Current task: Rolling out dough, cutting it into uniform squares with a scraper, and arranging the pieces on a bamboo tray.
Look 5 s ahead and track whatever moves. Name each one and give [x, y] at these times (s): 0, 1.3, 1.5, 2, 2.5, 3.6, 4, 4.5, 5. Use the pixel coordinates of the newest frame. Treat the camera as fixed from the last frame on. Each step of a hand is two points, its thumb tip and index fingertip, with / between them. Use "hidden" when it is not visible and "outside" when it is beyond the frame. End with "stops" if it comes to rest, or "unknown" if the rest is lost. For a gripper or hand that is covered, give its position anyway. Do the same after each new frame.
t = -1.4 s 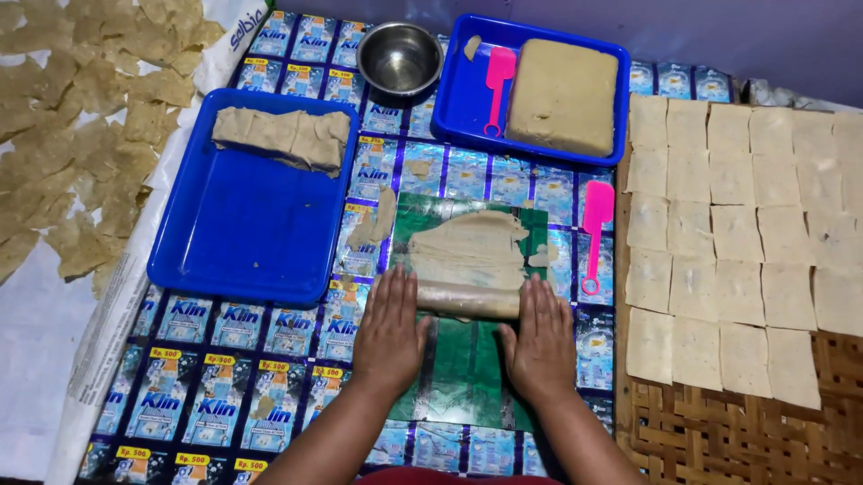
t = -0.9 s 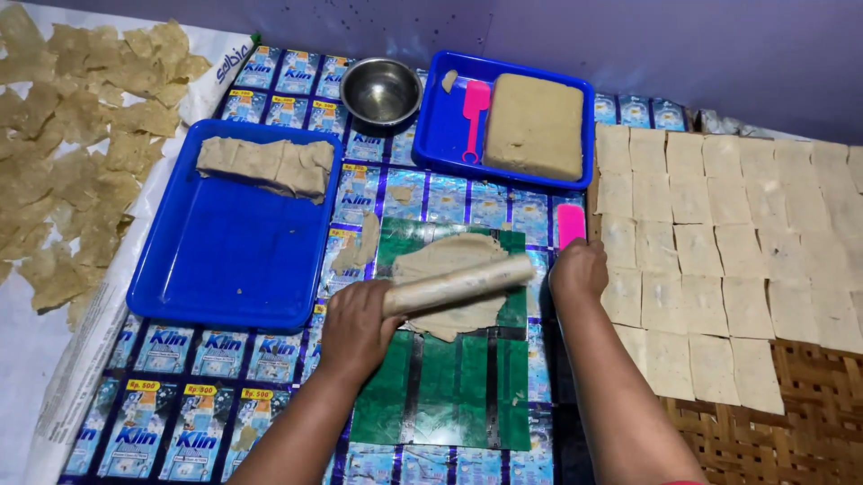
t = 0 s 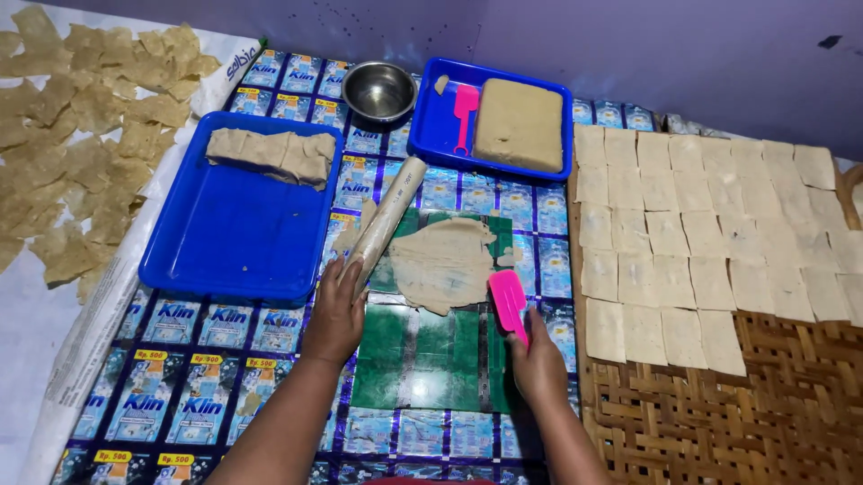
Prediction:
pink plastic scraper: [515, 323] [489, 339] [489, 326] [490, 293] [555, 288] [508, 257] [461, 254] [444, 342] [425, 340]
right hand: [514, 340]/[536, 310] [486, 345]/[501, 340] [486, 336]/[501, 328] [485, 302]/[502, 295] [550, 291]/[549, 283] [496, 260]/[497, 261] [448, 259]/[451, 259] [444, 351]/[458, 351] [426, 350]/[441, 345]

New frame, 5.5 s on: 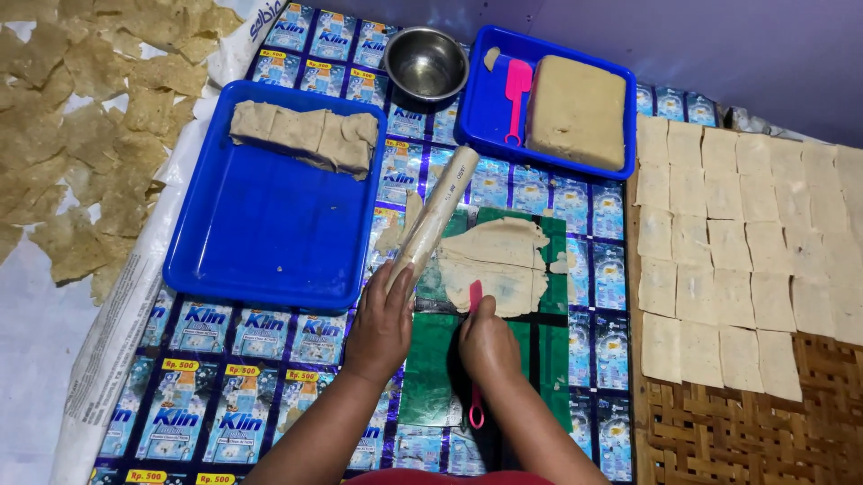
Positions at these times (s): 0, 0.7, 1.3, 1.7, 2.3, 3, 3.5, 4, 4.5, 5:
pink plastic scraper: [476, 317] [586, 305] [561, 310] [518, 303] [530, 347] [506, 353] [563, 312] [573, 278] [576, 336] [560, 320]
left hand: [409, 301]/[411, 267] [412, 302]/[412, 268] [410, 303]/[412, 268] [407, 302]/[409, 268] [406, 306]/[406, 267] [408, 307]/[408, 269] [408, 305]/[410, 270] [413, 305]/[411, 274] [414, 310]/[416, 281] [464, 325]/[471, 292]
right hand: [473, 318]/[483, 316] [581, 309]/[582, 302] [547, 307]/[546, 309] [499, 305]/[504, 306] [529, 346]/[536, 351] [505, 365]/[496, 334] [565, 328]/[551, 300] [574, 276]/[583, 287] [575, 332]/[579, 350] [563, 317]/[553, 333]

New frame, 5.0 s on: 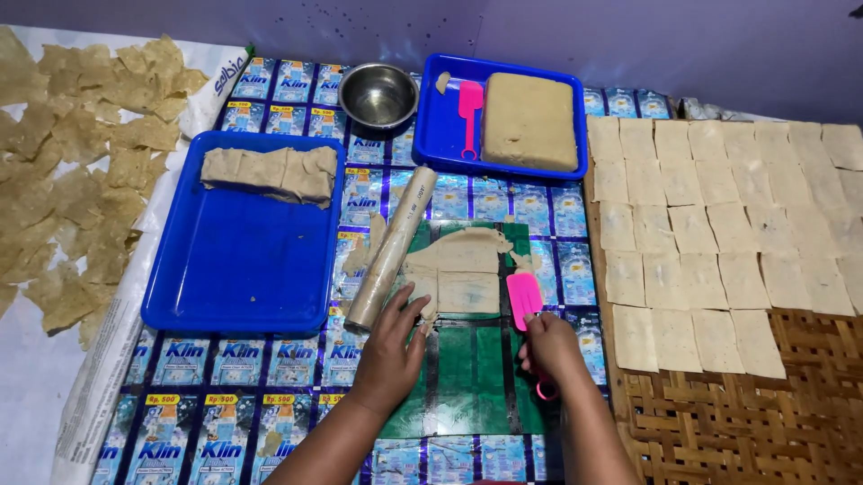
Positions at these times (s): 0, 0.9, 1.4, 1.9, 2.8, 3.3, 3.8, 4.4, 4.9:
pink plastic scraper: [531, 321] [471, 319] [507, 312] [511, 294] [513, 316] stops
thin dough rectangle: [468, 292] [457, 299] [441, 286] [485, 302] [735, 394] [781, 344] stops
left hand: [424, 331]/[428, 299] [435, 273]/[458, 287] [434, 281]/[434, 272] [476, 283]/[481, 277] [716, 362]/[728, 356] [793, 309]/[808, 301] [797, 310]/[804, 299] [765, 340]/[789, 321] [483, 333]/[493, 305]
right hand: [531, 317]/[525, 334] [476, 348]/[486, 342] [499, 340]/[519, 327] [536, 305]/[503, 300] [803, 421]/[790, 408] [832, 375]/[835, 374] [842, 379]/[833, 376] [850, 413]/[856, 404] [590, 371]/[586, 368]

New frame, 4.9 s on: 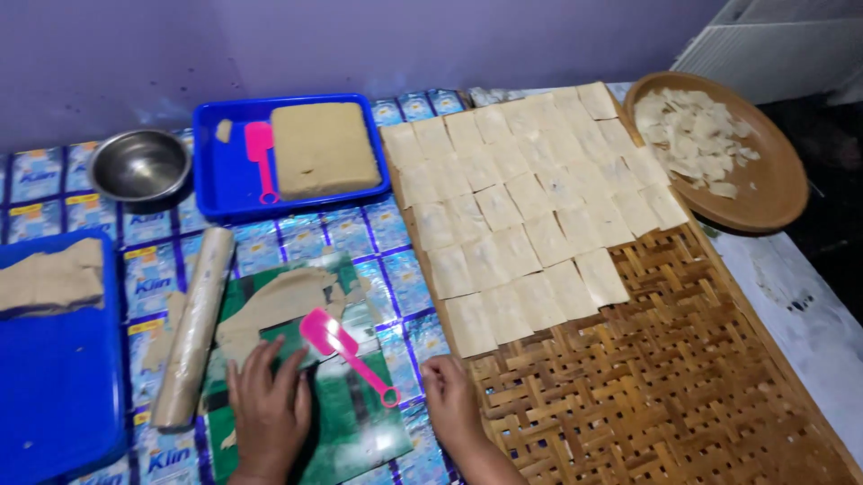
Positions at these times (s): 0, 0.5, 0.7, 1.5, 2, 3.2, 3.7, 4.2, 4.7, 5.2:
plastic-wrapped rolling pin: [193, 327] [192, 317] [181, 315] [187, 318] [186, 318] [172, 320] stops
pink plastic scraper: [344, 350] [343, 349] [341, 346] [257, 405] [255, 383] [243, 364] [259, 350] [273, 351] [271, 345] [335, 321]
left hand: [302, 382]/[301, 350] [192, 407]/[178, 367] [182, 409]/[167, 372] stops
right hand: [428, 376]/[425, 373] [368, 387]/[372, 375] [365, 378]/[362, 357] [298, 424]/[260, 397] [294, 412]/[264, 375] [263, 403]/[248, 364] [273, 375]/[267, 341] [298, 385]/[287, 347] [291, 376]/[279, 347] [333, 341]/[339, 322]

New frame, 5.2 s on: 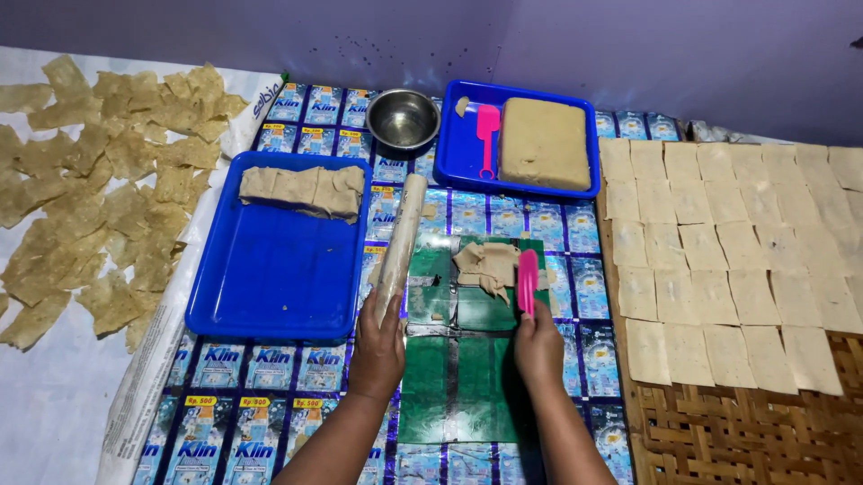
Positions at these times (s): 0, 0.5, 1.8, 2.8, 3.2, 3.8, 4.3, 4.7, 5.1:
plastic-wrapped rolling pin: [399, 252] [400, 250] [414, 250] [404, 256] [404, 256] [457, 254] [489, 270] [485, 275] [480, 278]
pink plastic scraper: [527, 299] [514, 295] [546, 274] [511, 239] [510, 263] [575, 242] [591, 255] stops
flattened dough sheet: [487, 265] [494, 264] [491, 266] [485, 270] [483, 275] [493, 271] [490, 284] [492, 290] [488, 296]
left hand: [398, 325]/[400, 294] [400, 325]/[400, 293] [413, 313]/[411, 274] [469, 265]/[470, 253] [469, 288]/[474, 277] [434, 297]/[433, 254] [461, 236]/[445, 248] [447, 240]/[441, 252] [440, 244]/[432, 259]
right hand: [525, 316]/[528, 302] [536, 317]/[525, 304] [557, 311]/[549, 282] [499, 259]/[502, 251] [506, 280]/[512, 269] [576, 238]/[576, 228] [518, 248]/[528, 256] [519, 248]/[527, 260] [511, 253]/[519, 267]

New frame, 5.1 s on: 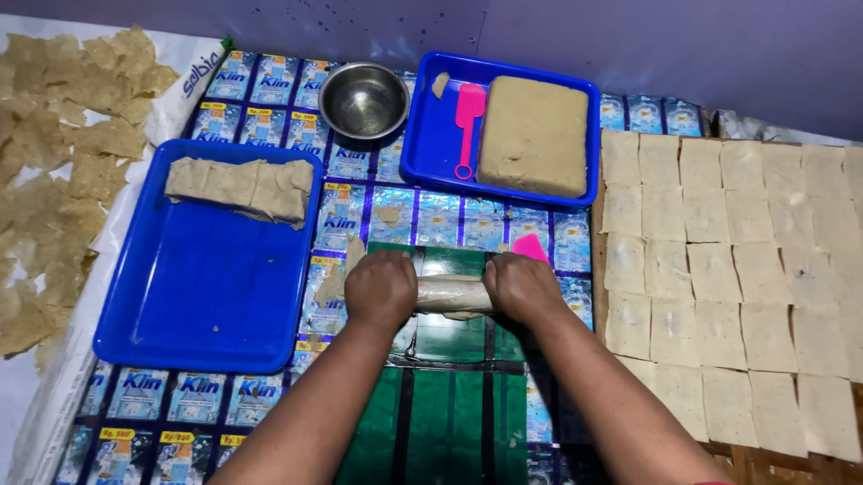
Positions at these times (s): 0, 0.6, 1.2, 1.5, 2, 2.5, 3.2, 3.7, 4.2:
plastic-wrapped rolling pin: [452, 294] [463, 294] [455, 313] [449, 341] [448, 361] [453, 305] [448, 319] [464, 364] [451, 348]
flattened dough sheet: [460, 314] [466, 313] [456, 288] [454, 305] [452, 321] [460, 332] [450, 295] [486, 314] [455, 308]
left hand: [406, 256]/[398, 270] [427, 242]/[406, 220] [411, 285]/[407, 252] [406, 321]/[400, 288] [409, 350]/[395, 315] [412, 252]/[400, 223] [412, 292]/[409, 268] [472, 319]/[475, 284] [439, 357]/[419, 314]
right hand: [489, 267]/[499, 280] [505, 249]/[520, 227] [497, 286]/[508, 255] [491, 323]/[508, 289] [483, 362]/[509, 322] [487, 256]/[494, 224] [476, 307]/[489, 269] [462, 394]/[500, 356] [491, 365]/[478, 333]

